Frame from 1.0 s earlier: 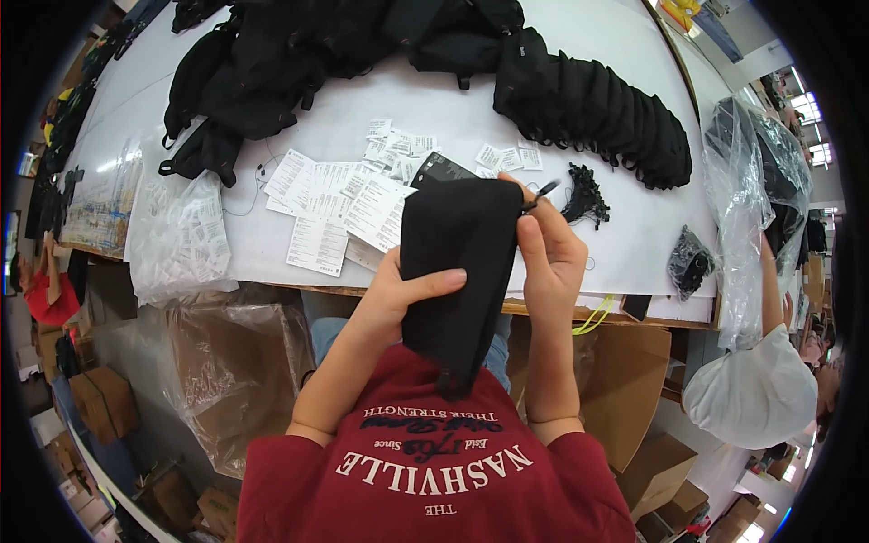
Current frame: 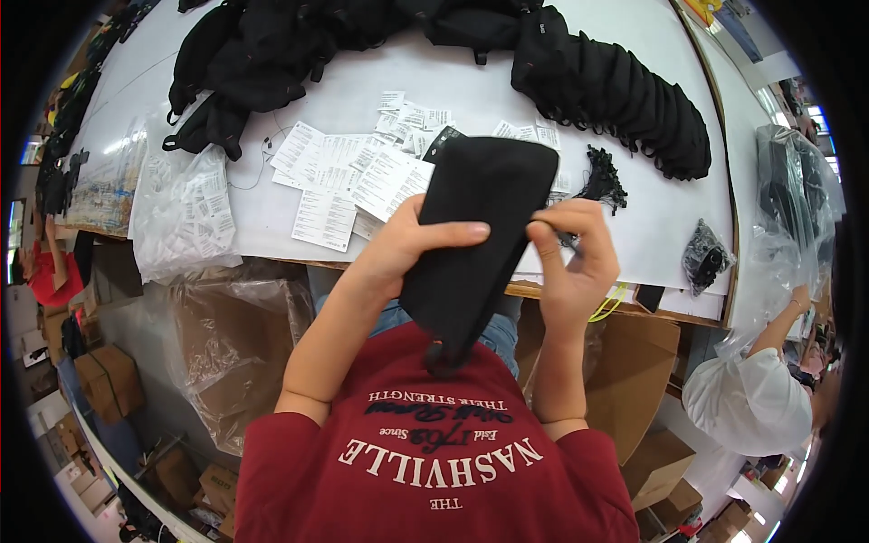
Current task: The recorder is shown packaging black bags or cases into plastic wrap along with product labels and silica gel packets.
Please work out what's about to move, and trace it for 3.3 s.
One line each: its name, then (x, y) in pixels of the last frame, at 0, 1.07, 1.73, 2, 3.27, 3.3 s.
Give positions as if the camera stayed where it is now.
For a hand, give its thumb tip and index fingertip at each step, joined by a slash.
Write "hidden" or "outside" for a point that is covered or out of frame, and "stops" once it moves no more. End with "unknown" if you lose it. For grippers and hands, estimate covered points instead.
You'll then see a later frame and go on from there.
black zippered pouch: (478, 242) (464, 187) (524, 232) (540, 209) (561, 64) (558, 63)
left hand: (478, 219)/(482, 207) (412, 168)/(435, 162) (465, 223)/(464, 197) (469, 178)/(480, 162) (555, 69)/(548, 42) (552, 71)/(543, 39)
right hand: (513, 230)/(526, 217) (497, 244)/(488, 197) (577, 243)/(581, 226) (597, 213)/(601, 203) (561, 75)/(579, 63) (561, 77)/(580, 64)

